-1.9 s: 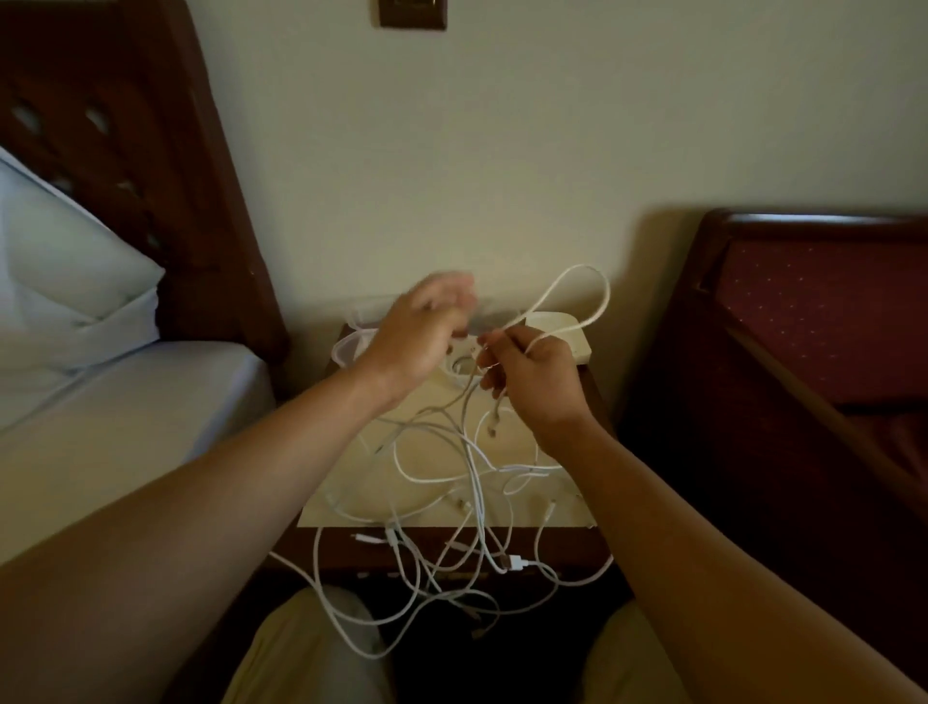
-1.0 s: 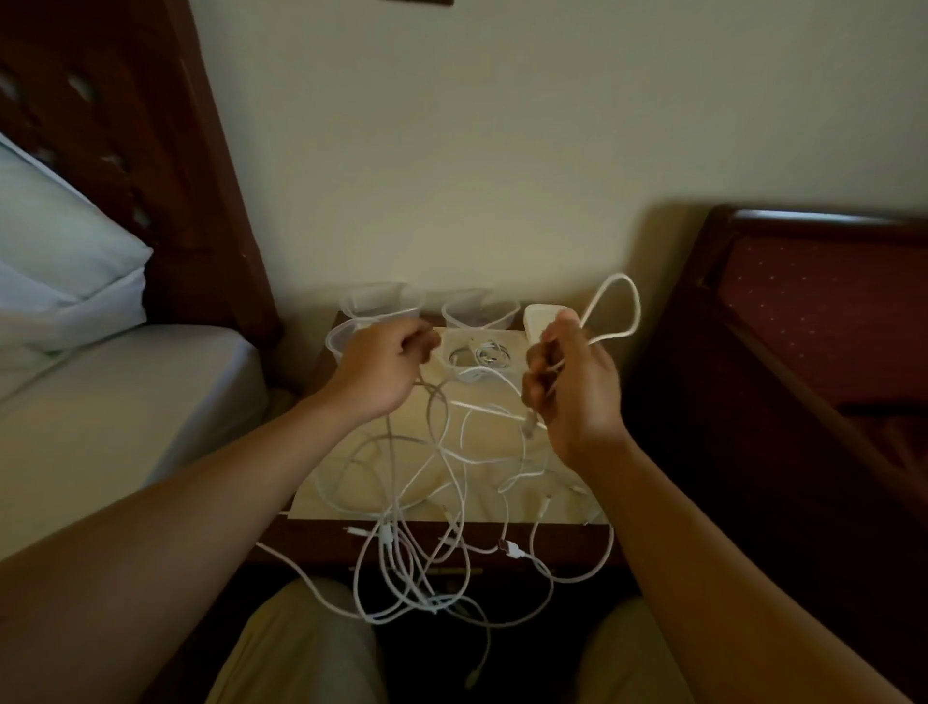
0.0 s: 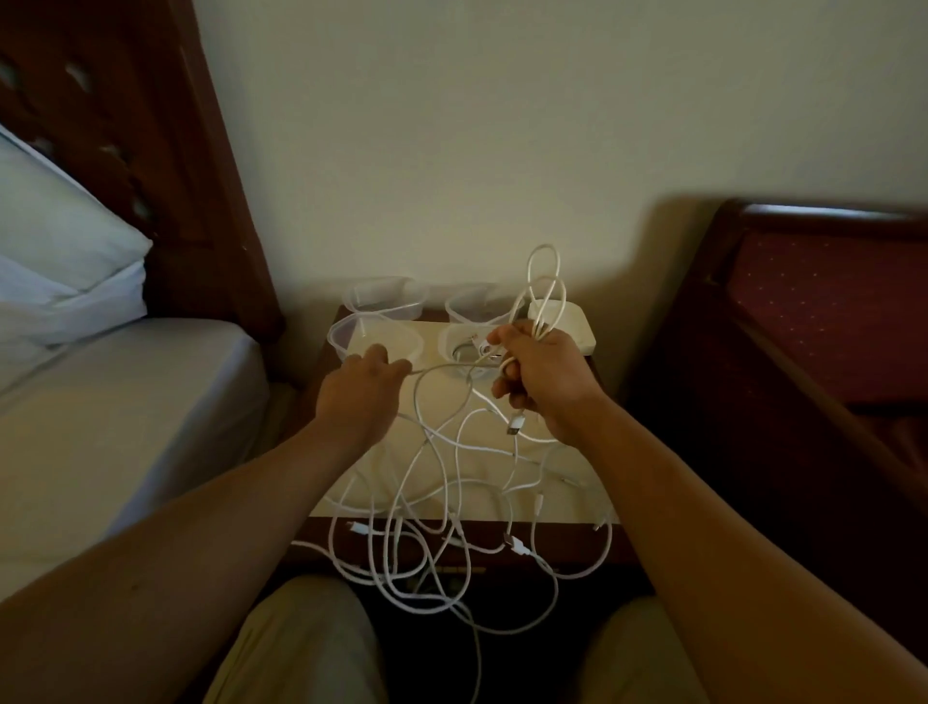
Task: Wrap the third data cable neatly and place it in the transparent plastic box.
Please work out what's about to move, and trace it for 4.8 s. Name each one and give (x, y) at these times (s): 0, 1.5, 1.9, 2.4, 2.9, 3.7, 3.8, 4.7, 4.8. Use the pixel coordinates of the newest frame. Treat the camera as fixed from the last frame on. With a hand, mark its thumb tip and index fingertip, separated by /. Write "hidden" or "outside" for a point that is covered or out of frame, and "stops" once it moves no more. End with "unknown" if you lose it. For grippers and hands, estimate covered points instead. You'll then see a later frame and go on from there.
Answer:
white USB data cable: (522, 331) (445, 329) (457, 320) (465, 330) (495, 332) (561, 295) (558, 304) (402, 352) (414, 343)
left hand: (390, 384)/(409, 360) (356, 212)/(388, 211) (416, 257)/(415, 235) (373, 278)/(385, 271) (435, 306)/(366, 245) (423, 333)/(418, 350) (388, 324)/(390, 347) (305, 192)/(318, 208) (324, 193)/(352, 204)
right hand: (507, 332)/(488, 344) (442, 411)/(462, 382) (443, 379)/(457, 385) (479, 384)/(514, 390) (471, 354)/(456, 372) (569, 266)/(529, 281) (568, 290)/(523, 322) (502, 371)/(509, 371) (479, 357)/(483, 355)

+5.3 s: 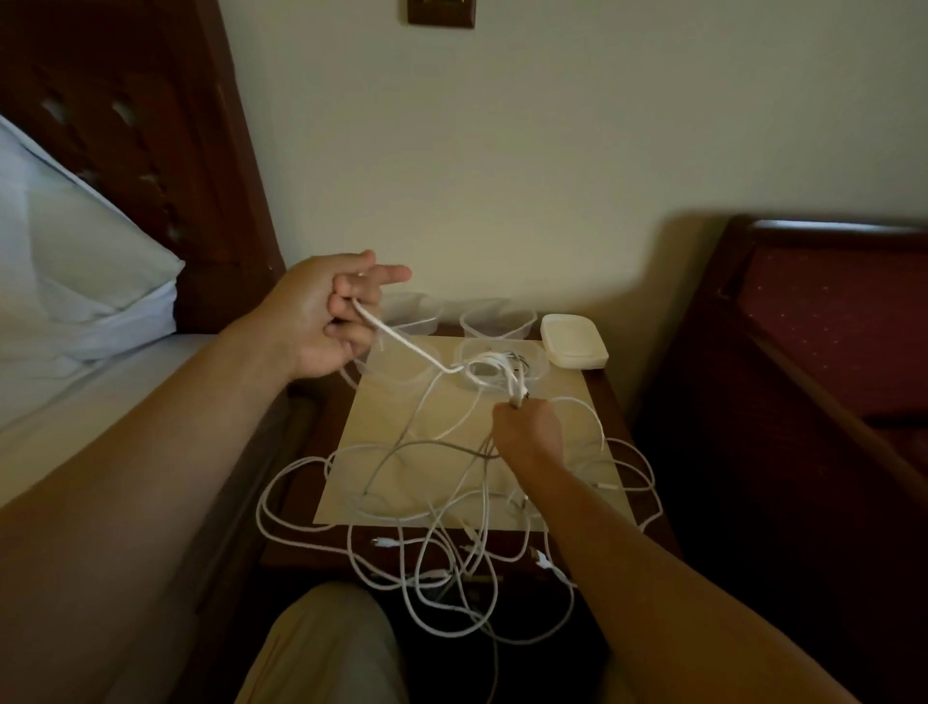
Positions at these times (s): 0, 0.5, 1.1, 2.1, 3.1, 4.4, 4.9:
white USB data cable: (450, 369) (423, 348) (488, 412) (474, 357) (459, 366) (485, 391) (474, 501)
left hand: (379, 262)/(409, 276) (248, 183)/(263, 178) (415, 421)/(395, 387) (420, 372)/(368, 410) (410, 388)/(396, 406) (365, 420)/(335, 389) (477, 503)/(480, 453)
right hand: (508, 413)/(500, 420) (516, 407)/(499, 418) (528, 379)/(506, 408) (463, 375)/(507, 315) (479, 378)/(471, 390) (536, 400)/(548, 363) (553, 512)/(526, 430)

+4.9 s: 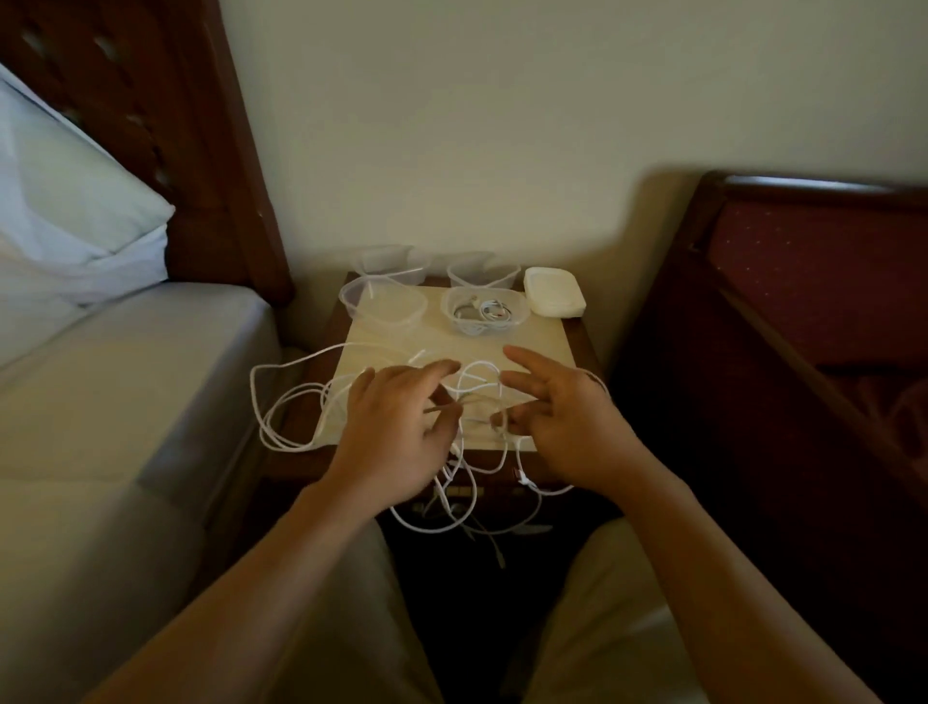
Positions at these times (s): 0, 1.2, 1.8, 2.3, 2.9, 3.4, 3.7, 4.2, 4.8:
white USB data cable: (457, 406) (537, 510) (535, 461) (500, 530) (478, 547) (459, 563) (474, 551) (532, 464) (478, 521)
left hand: (460, 406)/(463, 366) (506, 455)/(537, 456) (537, 544)/(535, 540) (518, 471)/(514, 498) (501, 451)/(501, 474) (487, 454)/(496, 475) (497, 456)/(525, 483) (520, 501)/(533, 517) (475, 450)/(481, 457)
right hand: (525, 416)/(503, 348) (558, 433)/(529, 440) (527, 469)/(522, 489) (510, 469)/(499, 521) (490, 470)/(464, 506) (475, 461)/(449, 500) (486, 461)/(467, 487) (545, 394)/(505, 419) (476, 435)/(470, 508)

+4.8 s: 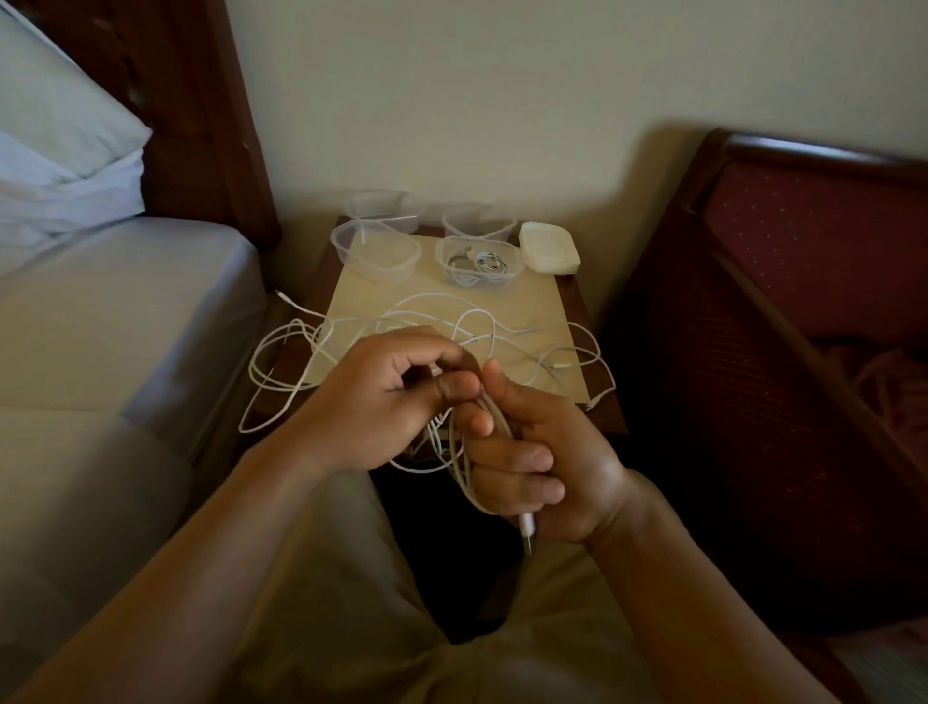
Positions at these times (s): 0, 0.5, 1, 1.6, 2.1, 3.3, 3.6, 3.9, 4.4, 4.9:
white USB data cable: (478, 443) (499, 367) (454, 411) (470, 443) (477, 419) (492, 374) (538, 360) (478, 417) (515, 439) (554, 391)
left hand: (478, 377)/(483, 385) (478, 413)/(484, 434) (465, 421)/(440, 426) (441, 359)/(455, 358) (456, 362)/(476, 368) (452, 337)/(461, 359) (501, 420)/(538, 374) (504, 430)/(492, 424) (480, 404)/(496, 383) (487, 464)/(537, 430)
right hand: (479, 362)/(474, 426) (521, 299)/(472, 319) (466, 374)/(479, 418) (485, 366)/(462, 424) (511, 341)/(491, 384) (542, 298)/(506, 337) (579, 280)/(522, 302) (490, 379)/(511, 422) (553, 345)/(530, 411) (561, 346)/(529, 358)

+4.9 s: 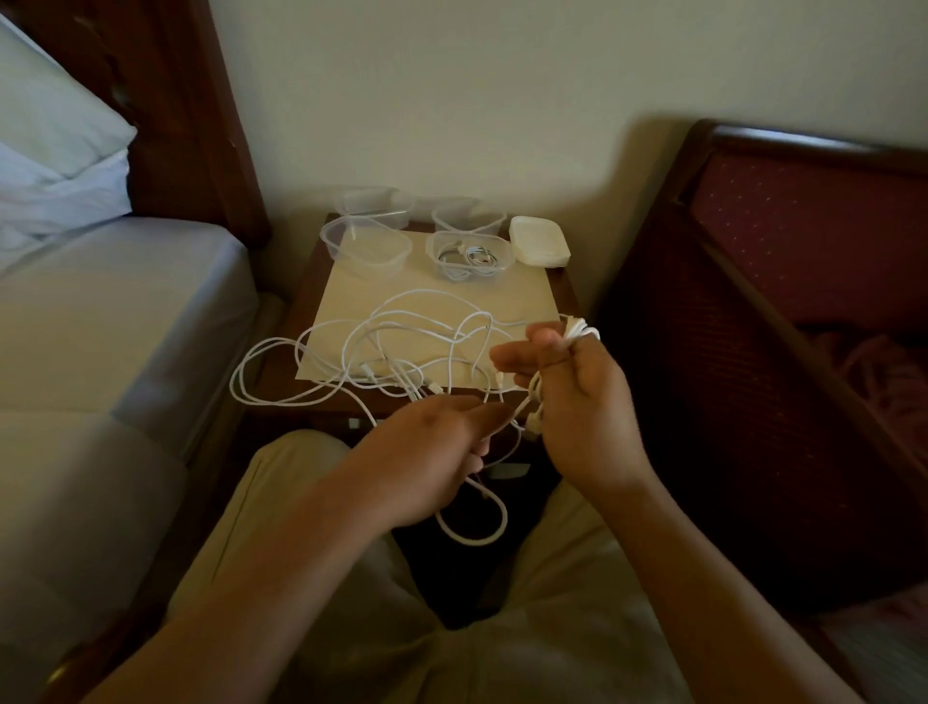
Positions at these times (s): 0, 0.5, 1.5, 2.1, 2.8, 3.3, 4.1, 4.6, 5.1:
white USB data cable: (544, 377) (557, 403) (508, 490) (534, 441) (505, 440) (476, 437) (469, 419) (482, 429) (487, 428)
left hand: (479, 452)/(528, 416) (478, 479)/(522, 474) (468, 424)/(481, 401) (425, 402)/(457, 357) (493, 373)/(488, 413) (474, 368)/(469, 400) (448, 364)/(464, 406) (476, 375)/(496, 398) (474, 395)/(494, 386)
right hand: (549, 332)/(518, 345) (580, 360)/(565, 352) (503, 407)/(505, 485) (553, 369)/(544, 419) (501, 365)/(478, 446) (477, 405)/(467, 430) (471, 408)/(460, 432) (491, 401)/(480, 426) (508, 401)/(500, 425)

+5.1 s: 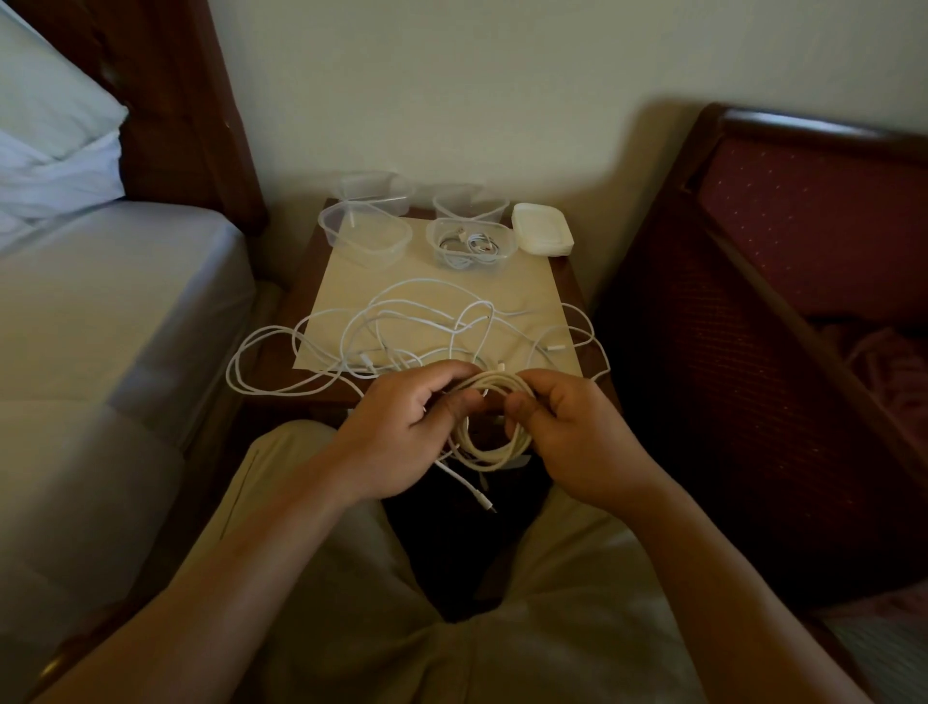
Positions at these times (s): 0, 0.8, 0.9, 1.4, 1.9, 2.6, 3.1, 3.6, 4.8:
white USB data cable: (489, 421) (497, 422) (498, 424) (488, 432) (477, 414) (468, 403) (476, 407) (464, 400) (487, 397)
left hand: (476, 387)/(495, 378) (483, 380)/(501, 376) (481, 379)/(500, 381) (475, 380)/(475, 406) (465, 364)/(470, 390) (427, 351)/(455, 380) (451, 354)/(467, 384) (441, 346)/(455, 372) (469, 363)/(480, 399)
right hand: (510, 393)/(502, 418) (515, 386)/(502, 363) (528, 385)/(510, 362) (501, 388)/(477, 420) (492, 387)/(469, 408) (483, 397)/(458, 409) (510, 391)/(489, 417) (521, 417)/(498, 411) (490, 405)/(488, 415)

